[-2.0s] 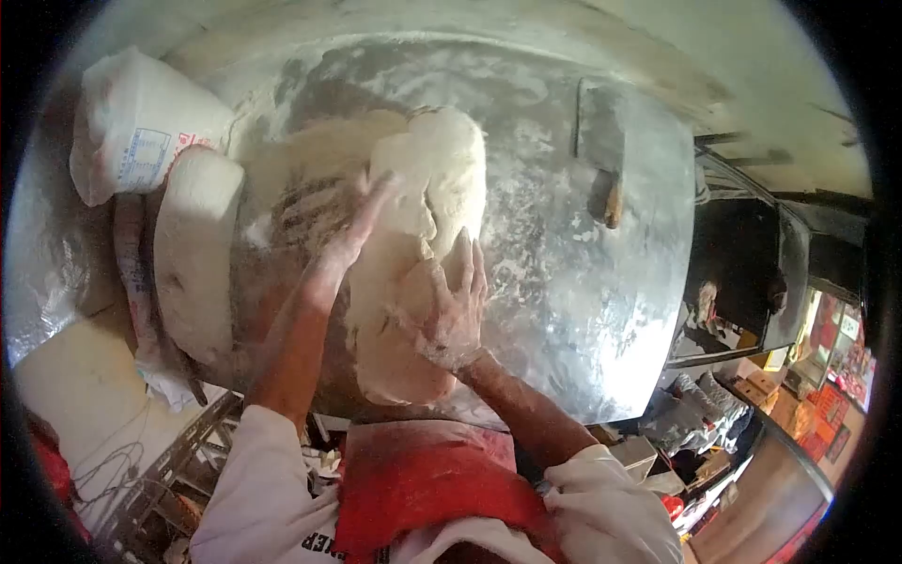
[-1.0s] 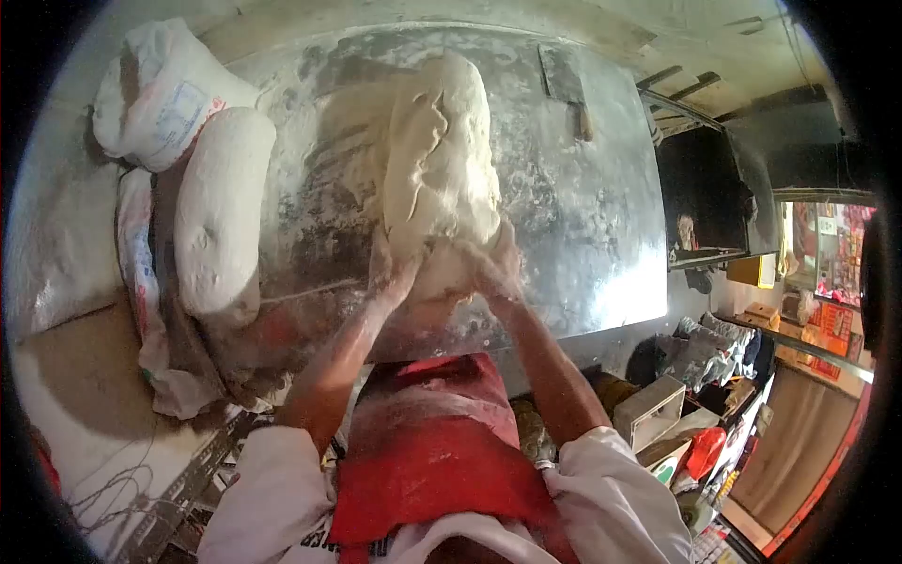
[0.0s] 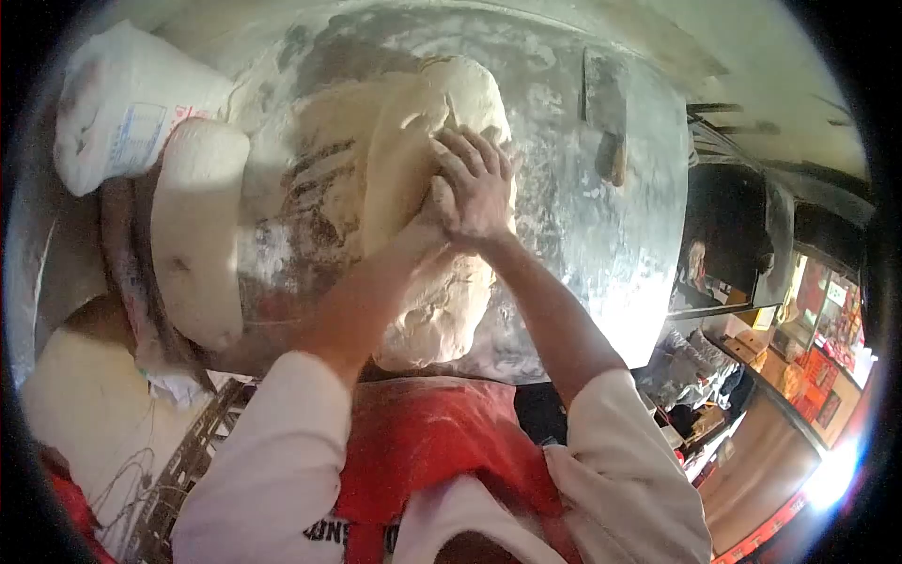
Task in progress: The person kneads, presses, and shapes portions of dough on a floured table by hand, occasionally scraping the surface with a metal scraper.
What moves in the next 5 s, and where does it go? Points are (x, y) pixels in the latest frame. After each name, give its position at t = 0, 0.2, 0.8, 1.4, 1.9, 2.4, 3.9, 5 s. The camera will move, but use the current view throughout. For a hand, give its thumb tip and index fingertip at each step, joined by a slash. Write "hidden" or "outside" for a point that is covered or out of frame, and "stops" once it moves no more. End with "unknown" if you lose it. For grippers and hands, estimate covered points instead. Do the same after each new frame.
large kneaded slab of dough: (434, 211) (435, 200) (431, 214) (419, 219) (425, 209) (448, 163) (441, 208) (432, 197)
left hand: (471, 203)/(472, 188) (445, 256)/(448, 239) (438, 293)/(436, 269) (411, 252)/(406, 235) (411, 171)/(398, 148) (495, 100)/(495, 91) (479, 298)/(484, 290) (462, 209)/(459, 188)
right hand: (434, 192)/(434, 153) (417, 268)/(417, 236) (412, 308)/(406, 287) (369, 254)/(366, 240) (385, 165)/(390, 139) (477, 81)/(488, 60) (459, 281)/(465, 269) (411, 174)/(422, 178)

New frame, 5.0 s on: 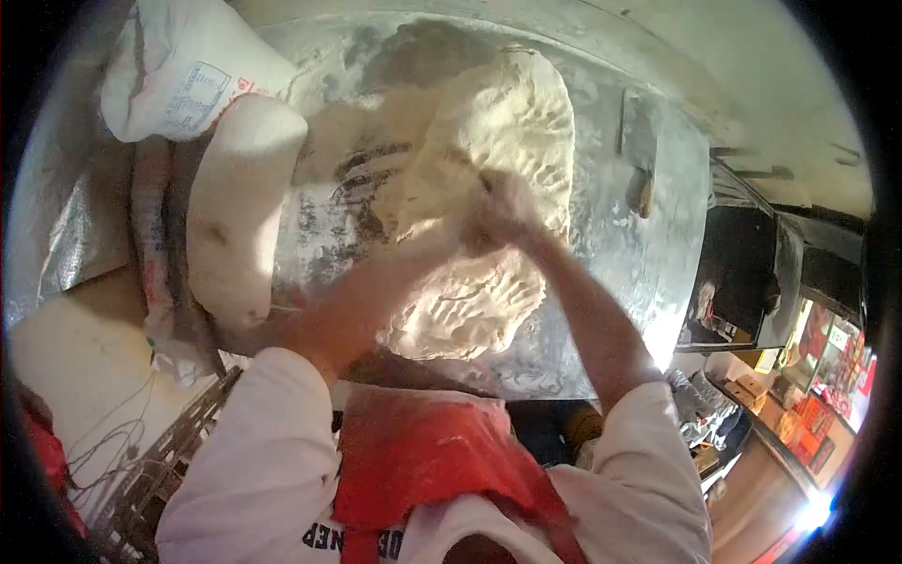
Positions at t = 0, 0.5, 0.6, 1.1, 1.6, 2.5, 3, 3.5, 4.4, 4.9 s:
large kneaded slab of dough: (482, 204) (477, 190) (479, 192) (474, 202) (474, 209) (483, 202) (480, 184) (491, 162) (496, 196) (506, 203)
left hand: (506, 221)/(503, 202) (482, 175)/(467, 153) (482, 200)/(475, 191) (427, 243)/(439, 239) (469, 321)/(467, 307) (516, 247)/(513, 237) (518, 138)/(519, 120) (512, 88)/(510, 82) (543, 206)/(540, 194) (510, 261)/(507, 251)
right hand: (470, 179)/(479, 185) (449, 111)/(455, 105) (436, 161)/(444, 164) (407, 250)/(417, 245) (457, 315)/(459, 302) (493, 207)/(496, 204) (475, 76)/(483, 88) (492, 54)/(492, 61) (545, 178)/(544, 176) (504, 260)/(508, 256)

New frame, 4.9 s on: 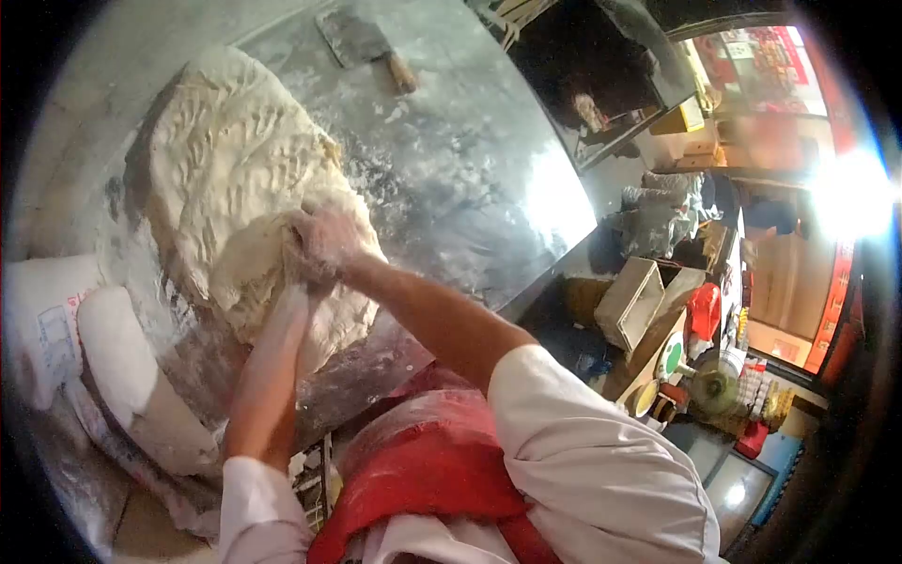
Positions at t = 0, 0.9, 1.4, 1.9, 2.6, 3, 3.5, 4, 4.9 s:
large kneaded slab of dough: (264, 197) (246, 220) (226, 215) (225, 215) (199, 215) (206, 179) (220, 190) (221, 180) (223, 183)
left hand: (319, 236)/(317, 230) (241, 298)/(257, 283) (253, 235)/(243, 224) (219, 221)/(210, 209) (201, 302)/(194, 286) (154, 204)/(129, 193) (164, 272)/(133, 281) (123, 212)/(93, 235) (146, 205)/(133, 192)
right hand: (290, 244)/(296, 237) (232, 319)/(234, 310) (190, 231)/(199, 226) (175, 215)/(177, 204) (203, 229)/(186, 239) (228, 214)/(216, 215) (252, 213)/(234, 170) (248, 201)/(239, 162) (251, 189)/(238, 163)

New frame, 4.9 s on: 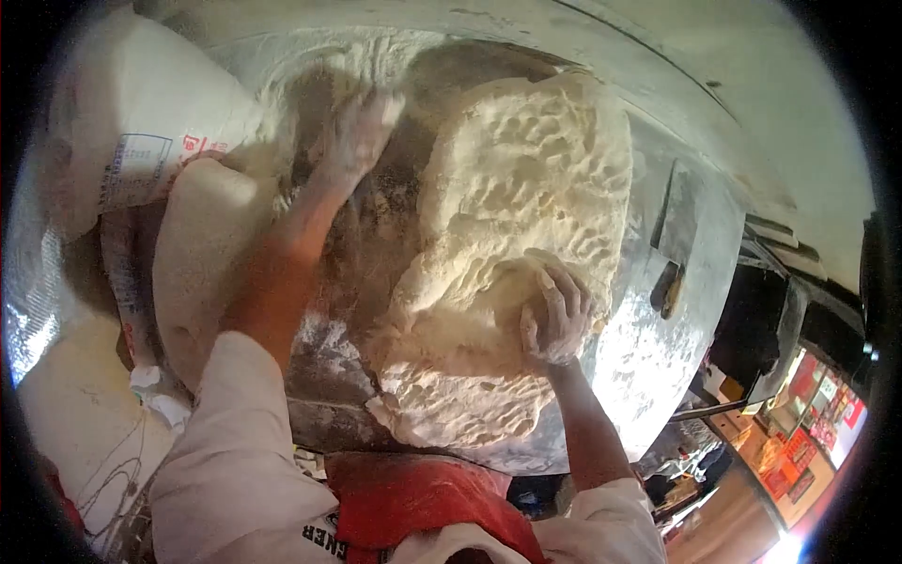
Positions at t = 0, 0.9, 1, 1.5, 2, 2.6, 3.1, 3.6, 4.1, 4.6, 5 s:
large kneaded slab of dough: (510, 261) (507, 264) (508, 259) (505, 262) (500, 282) (494, 265) (496, 259) (494, 269) (494, 285) (490, 302) (492, 295)
left hand: (377, 127)/(374, 94) (384, 104)/(326, 69) (397, 69)/(356, 33) (437, 106)/(435, 98) (463, 386)/(465, 345) (445, 208)/(449, 176) (552, 274)/(557, 250) (510, 337)/(515, 313) (489, 391)/(492, 369) (463, 417)/(466, 400) (440, 393)/(454, 382)
right hand: (531, 307)/(545, 271) (532, 304)/(541, 269) (534, 302)/(543, 268) (535, 303)/(545, 269) (476, 389)/(498, 354) (395, 210)/(411, 163) (536, 294)/(551, 250) (494, 359)/(503, 322) (464, 416)/(465, 387) (441, 441)/(437, 422) (448, 459)/(454, 438)

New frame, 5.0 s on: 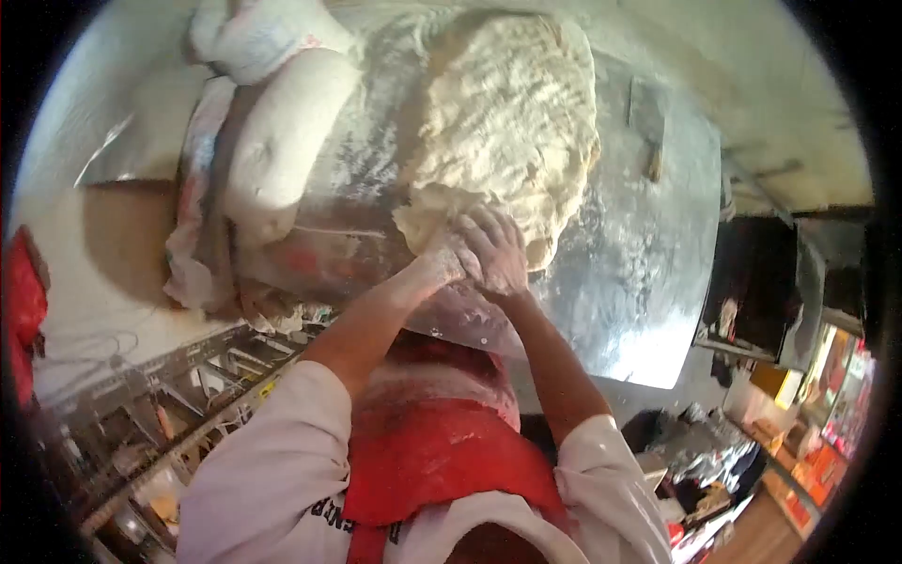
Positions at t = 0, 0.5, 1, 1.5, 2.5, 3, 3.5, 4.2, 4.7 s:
left hand: (462, 229)/(474, 203) (265, 156)/(254, 136) (246, 39)/(246, 27) (290, 17)/(294, 5) (273, 27)/(277, 13) (276, 16)/(279, 2) (313, 39)/(326, 38) (478, 177)/(484, 137) (494, 35)/(478, 26)
right hand: (464, 250)/(471, 217) (552, 365)/(583, 356) (502, 391)/(526, 389) (467, 397)/(486, 401) (472, 386)/(485, 388) (458, 382)/(470, 384) (478, 378)/(491, 377) (591, 333)/(596, 327) (588, 84)/(601, 81)

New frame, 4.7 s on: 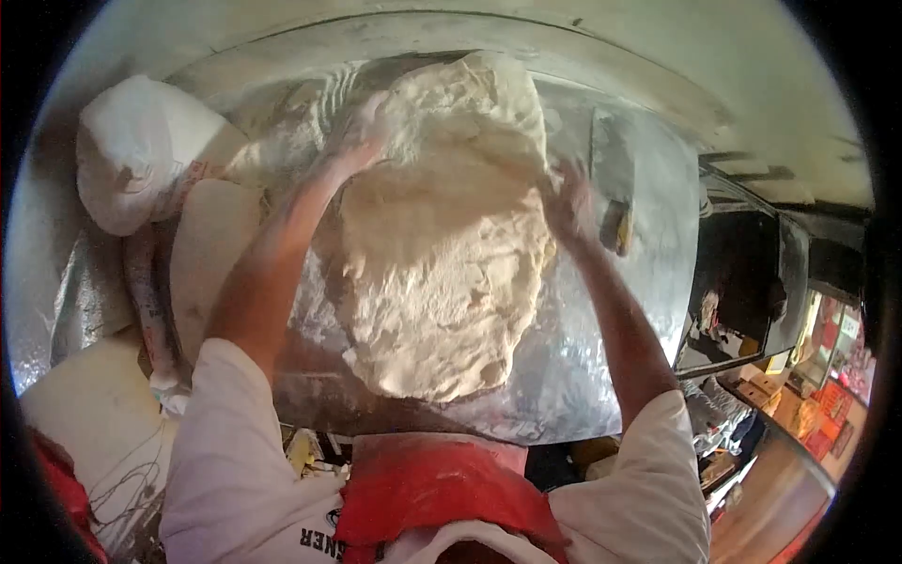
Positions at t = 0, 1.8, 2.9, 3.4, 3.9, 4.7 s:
large kneaded slab of dough: (444, 228) (445, 293) (448, 286) (437, 285) stops
metal cleaver-style scraper with wooden handle: (613, 176) (613, 176) (613, 176) (613, 176) (611, 176) (400, 123)
left hand: (401, 114)/(380, 93) (505, 315)/(504, 285) (381, 283)/(388, 254) (324, 250)/(314, 215) (330, 164)/(346, 141) unknown
right hand: (538, 171)/(554, 152) (470, 312)/(478, 270) (375, 299)/(359, 261) (566, 265)/(585, 244) (616, 200)/(620, 195) (398, 135)/(411, 124)

